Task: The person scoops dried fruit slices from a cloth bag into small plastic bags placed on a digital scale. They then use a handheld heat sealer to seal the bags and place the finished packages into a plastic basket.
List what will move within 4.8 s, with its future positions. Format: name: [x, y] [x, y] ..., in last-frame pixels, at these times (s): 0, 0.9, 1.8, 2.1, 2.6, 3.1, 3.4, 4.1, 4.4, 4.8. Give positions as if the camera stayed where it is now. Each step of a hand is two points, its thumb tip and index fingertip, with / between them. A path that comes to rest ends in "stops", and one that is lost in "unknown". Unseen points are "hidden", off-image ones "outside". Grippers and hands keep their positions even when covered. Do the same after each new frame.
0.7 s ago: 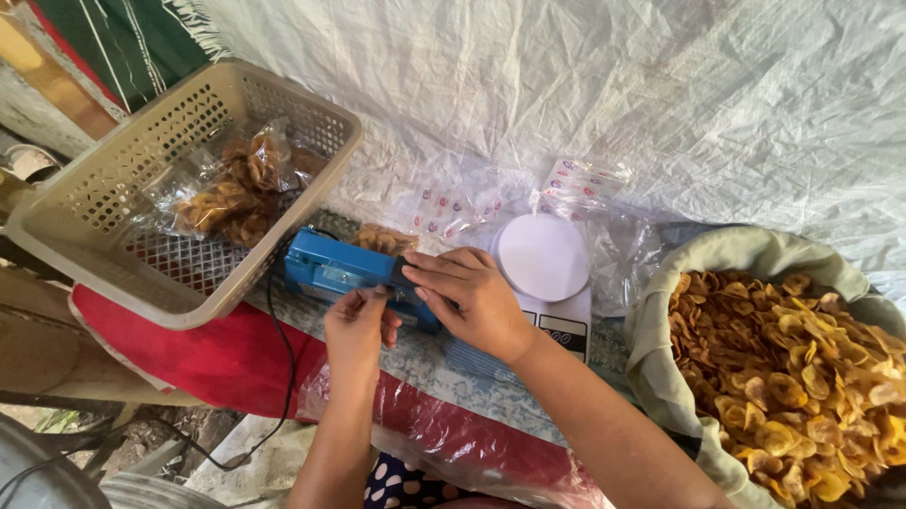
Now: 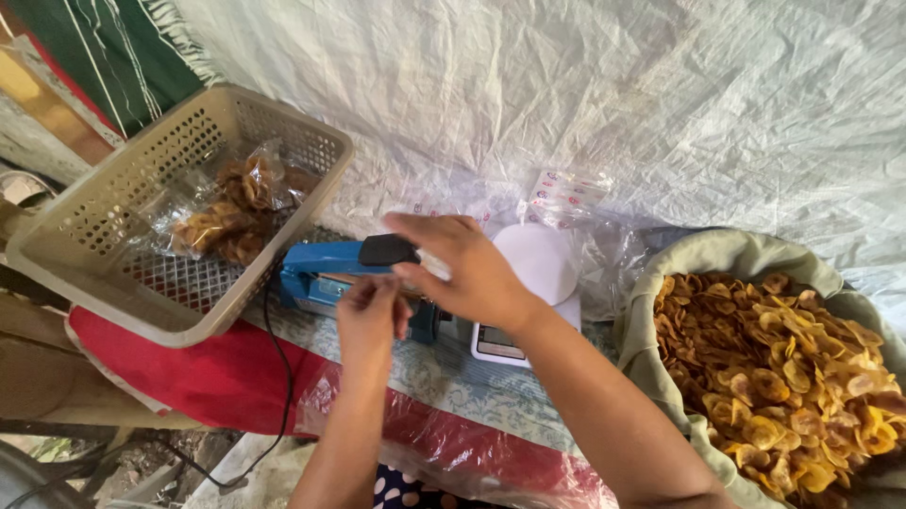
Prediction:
small clear bag of dried fruit slices: [379, 277] [554, 290] [550, 289] [541, 286] [450, 284] [351, 281] [350, 276] [342, 278] [354, 275] [355, 250]
left hand: [393, 278]/[401, 287] [546, 277]/[546, 261] [534, 258]/[542, 263] [508, 261]/[516, 254] [340, 307]/[339, 283] [360, 304]/[345, 281] [354, 301]/[341, 287] [364, 299]/[321, 274] stops
right hand: [406, 276]/[396, 223] [563, 276]/[550, 263] [576, 277]/[556, 271] [566, 264]/[554, 261] [371, 291]/[348, 274] [390, 310]/[363, 300] [380, 288]/[358, 267] [369, 288]/[337, 266] [385, 258]/[359, 236] [396, 290]/[373, 261]

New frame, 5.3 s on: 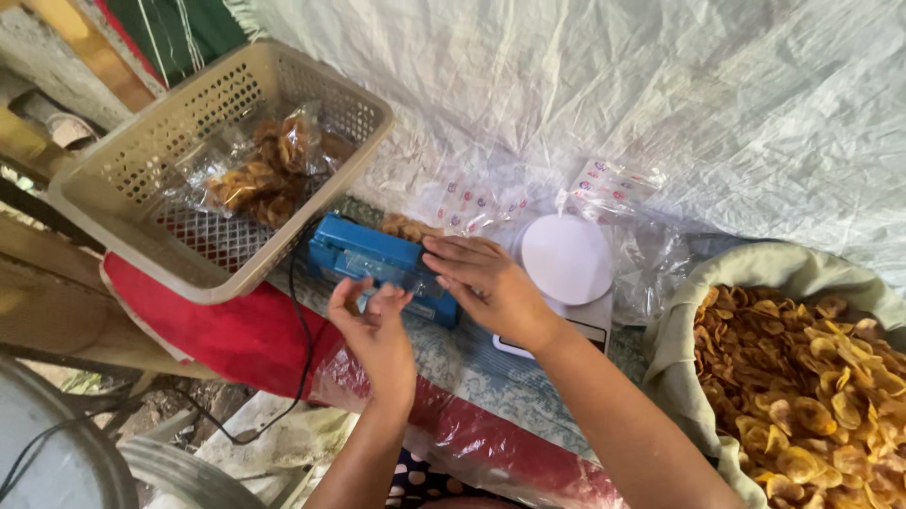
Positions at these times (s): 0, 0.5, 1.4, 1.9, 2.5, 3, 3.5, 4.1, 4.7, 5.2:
small clear bag of dried fruit slices: [406, 233] [406, 233] [408, 234] [419, 264] [584, 293] [580, 308] [584, 233] [281, 179] stops
blue heat sealer: [382, 264] [381, 265] [381, 266] [399, 272] stops
empty clear plastic bag: hidden hidden hidden hidden hidden hidden hidden [668, 235] [697, 277] [662, 324]
left hand: [388, 292]/[352, 278] [374, 278]/[397, 290] [393, 284]/[401, 291] [411, 262]/[417, 268] [575, 252]/[558, 226] [575, 289]/[575, 278] [569, 211]/[577, 206] [214, 58]/[189, 30] [679, 314]/[661, 276] [654, 280]/[664, 266]
right hand: [443, 283]/[425, 259] [442, 284]/[425, 259] [445, 287]/[425, 259] [448, 246]/[439, 190] [600, 287]/[581, 270] [589, 294]/[569, 284] [640, 263]/[608, 253] [644, 252]/[652, 235] [757, 268]/[778, 236] [712, 321]/[698, 304]

